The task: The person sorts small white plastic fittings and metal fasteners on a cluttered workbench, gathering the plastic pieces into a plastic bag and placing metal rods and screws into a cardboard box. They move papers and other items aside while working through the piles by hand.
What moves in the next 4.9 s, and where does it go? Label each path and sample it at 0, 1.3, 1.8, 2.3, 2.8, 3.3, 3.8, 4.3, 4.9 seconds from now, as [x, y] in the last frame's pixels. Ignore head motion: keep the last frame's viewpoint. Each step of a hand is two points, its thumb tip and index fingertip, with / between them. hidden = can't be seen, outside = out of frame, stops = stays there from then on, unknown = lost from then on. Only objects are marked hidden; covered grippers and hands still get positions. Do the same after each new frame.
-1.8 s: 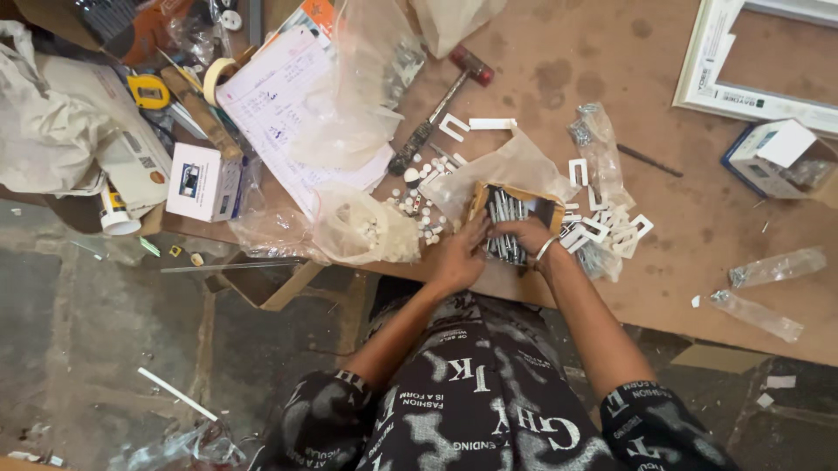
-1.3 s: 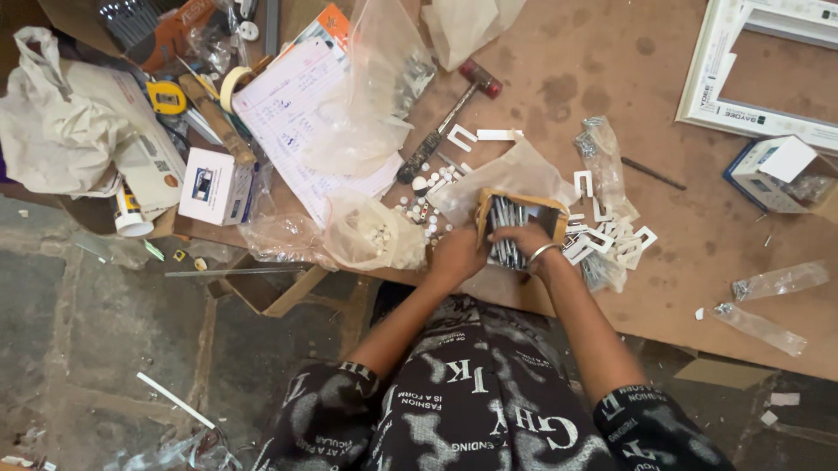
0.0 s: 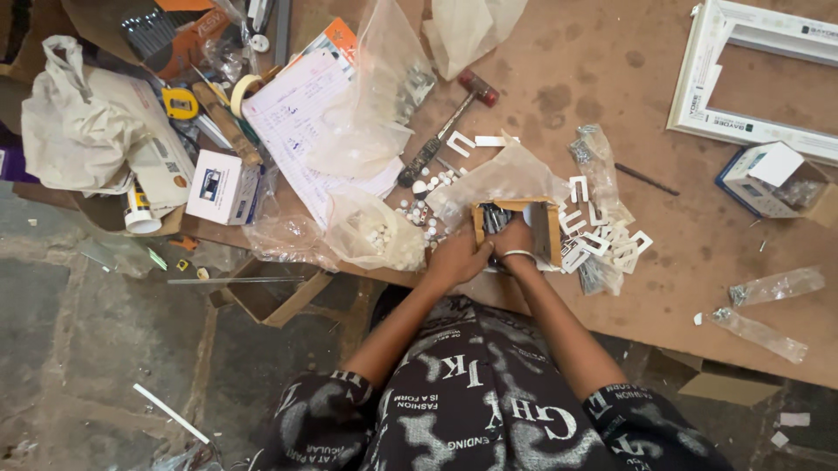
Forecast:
small yellow-brown cardboard box: [517, 233] [517, 235] [515, 232] [514, 232] [515, 231] [515, 230] [515, 228] [484, 295] [488, 293]
left hand: [488, 244]/[468, 223] [479, 234]/[468, 214] [477, 232]/[465, 212] [480, 232]/[465, 212] [492, 225]/[465, 204] [503, 239]/[473, 208] [493, 224]/[484, 219] [466, 292]/[474, 285] [472, 300]/[483, 301]
right hand: [482, 231]/[511, 212] [493, 230]/[506, 213] [508, 230]/[504, 200] [511, 233]/[505, 206] [500, 233]/[508, 211] [536, 238]/[546, 217] [545, 229]/[556, 206] [508, 318]/[521, 281] [511, 310]/[532, 268]

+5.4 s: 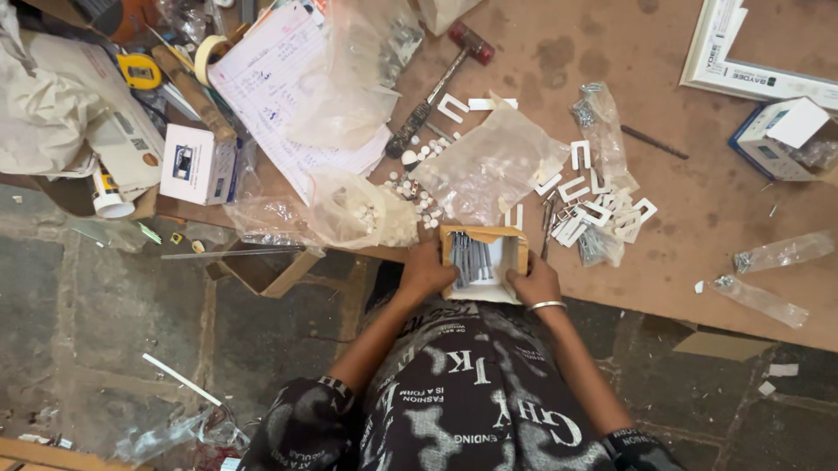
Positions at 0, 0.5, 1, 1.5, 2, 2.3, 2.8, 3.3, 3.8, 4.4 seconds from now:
left hand: [454, 268]/[450, 243] [452, 272]/[452, 258] [458, 275]/[452, 234] [240, 132]/[186, 105] [241, 126]/[206, 111] [239, 127]/[207, 112] [248, 130]/[220, 118] [236, 125]/[198, 109] [248, 125]/[213, 112] [244, 125]/[209, 112]
right hand: [509, 271]/[518, 255] [521, 271]/[531, 252] [539, 190]/[550, 163] [238, 75]/[227, 48] outside outside [136, 5]/outside outside outside outside

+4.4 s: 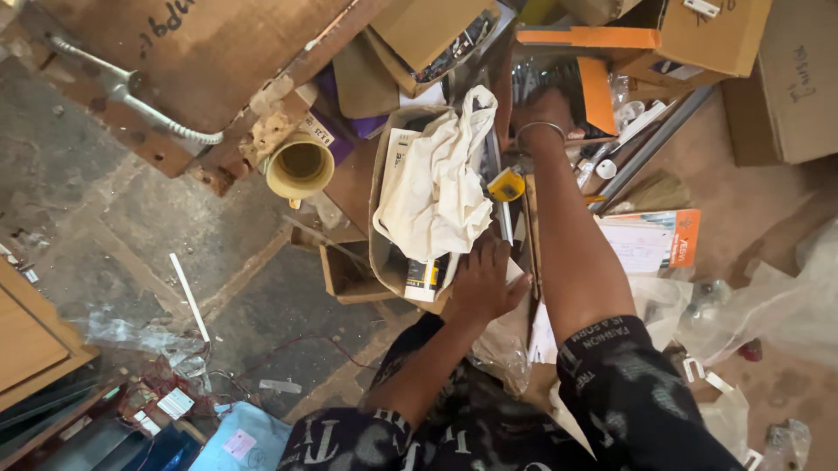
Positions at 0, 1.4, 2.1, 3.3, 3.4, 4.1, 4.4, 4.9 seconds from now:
bunch of long metal screws: hidden [532, 79] [535, 90] [577, 125] [578, 153] outside outside outside
left hand: [528, 277]/[504, 240] [523, 276]/[502, 239] [525, 275]/[502, 240] [525, 275]/[502, 238] [523, 274]/[501, 237] outside outside outside
right hand: [517, 93]/[543, 79] [505, 83]/[545, 63] [515, 96]/[536, 80] [564, 105]/[568, 105] [568, 137]/[563, 137] [552, 468]/[540, 440] outside outside

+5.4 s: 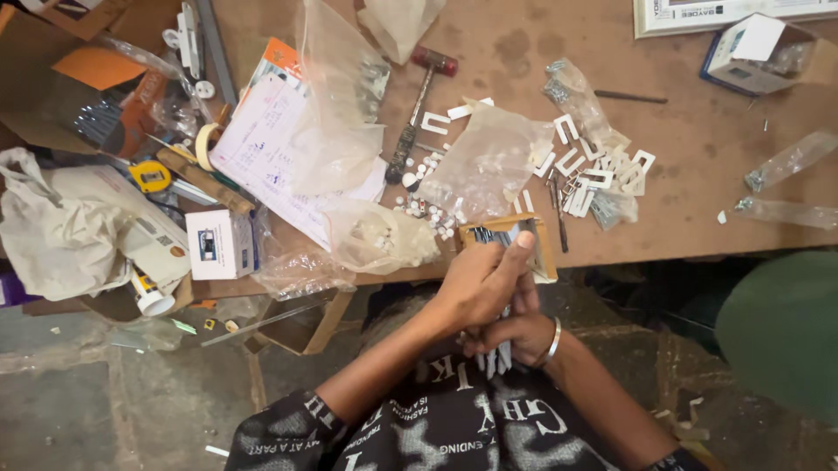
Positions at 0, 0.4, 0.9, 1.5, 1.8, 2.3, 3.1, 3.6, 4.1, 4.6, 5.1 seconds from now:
bunch of long metal screws: [496, 338] [570, 258] [488, 250] [489, 245] [487, 243] [499, 255] [493, 246] [495, 243] [498, 245] [498, 253] [495, 251]
left hand: [521, 237]/[529, 294] [509, 240]/[485, 200] [475, 254]/[477, 220] [475, 252]/[480, 220] [475, 248]/[479, 221] [483, 246]/[477, 214] [476, 243]/[476, 214] stops
right hand: [485, 343]/[473, 307] [559, 269]/[548, 241] [477, 261]/[485, 250] [477, 251]/[502, 229] [478, 253]/[505, 229] [512, 240]/[524, 227] [476, 248]/[509, 236] [481, 247]/[489, 246] [483, 255]/[485, 250] [508, 250]/[530, 240] [507, 234]/[530, 231]

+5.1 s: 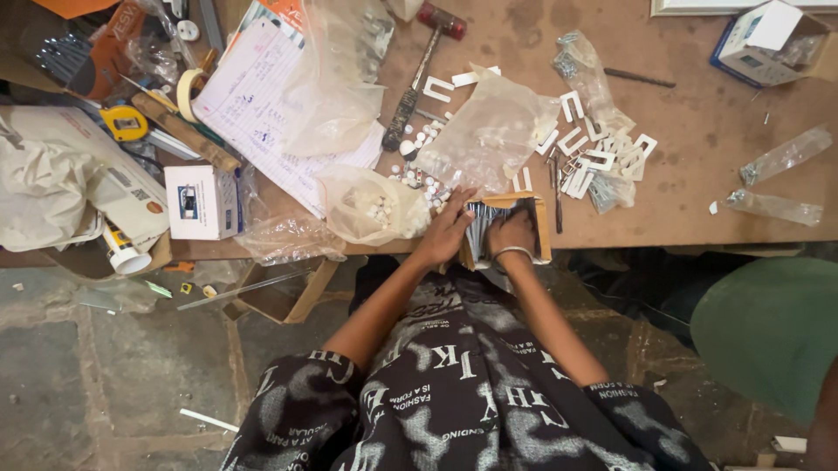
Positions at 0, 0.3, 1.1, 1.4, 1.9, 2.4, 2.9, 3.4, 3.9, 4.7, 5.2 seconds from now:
bunch of long metal screws: [486, 229] [485, 230] [486, 229] [507, 228] [519, 287] [510, 288] [502, 253] [495, 224] [479, 226] [483, 229] [494, 225]
left hand: [471, 215]/[473, 190] [471, 215]/[473, 190] [471, 215]/[473, 193] [472, 215]/[472, 186] [553, 248]/[562, 262] [534, 267]/[541, 266] [519, 251]/[487, 267] [481, 226]/[449, 202] [468, 234]/[458, 210] [474, 250]/[443, 196] [468, 256]/[451, 203]
right hand: [498, 212]/[522, 211] [501, 211]/[516, 214] [509, 223]/[521, 213] [514, 237]/[520, 222] [525, 278]/[509, 258] [480, 280]/[476, 283] [475, 292]/[490, 281] [486, 225]/[490, 228] [479, 233]/[490, 214] [486, 233]/[496, 220] [478, 264]/[479, 246]

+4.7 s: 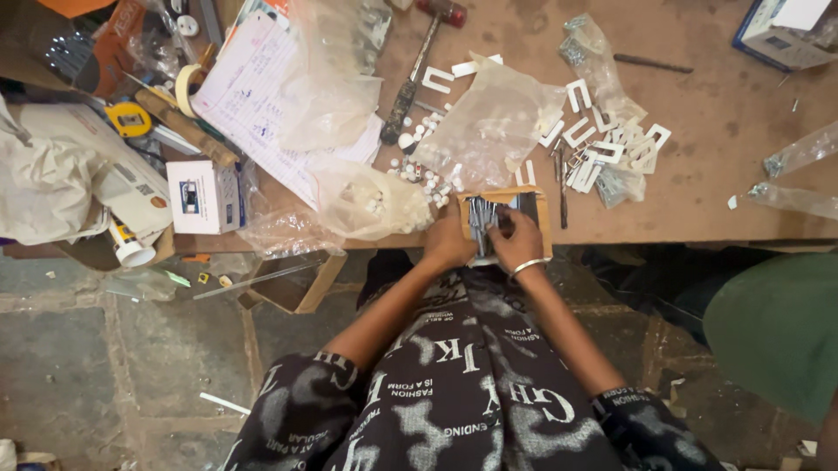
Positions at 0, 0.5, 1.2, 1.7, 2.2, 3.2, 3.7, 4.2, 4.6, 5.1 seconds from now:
right hand: [489, 226]/[500, 213] [479, 259]/[481, 241] [469, 232]/[481, 222] [501, 217]/[528, 209] [486, 231]/[493, 215] [504, 228]/[506, 219] [480, 233]/[482, 228] [509, 216]/[520, 210] [510, 226]/[512, 221] [484, 234]/[501, 203]

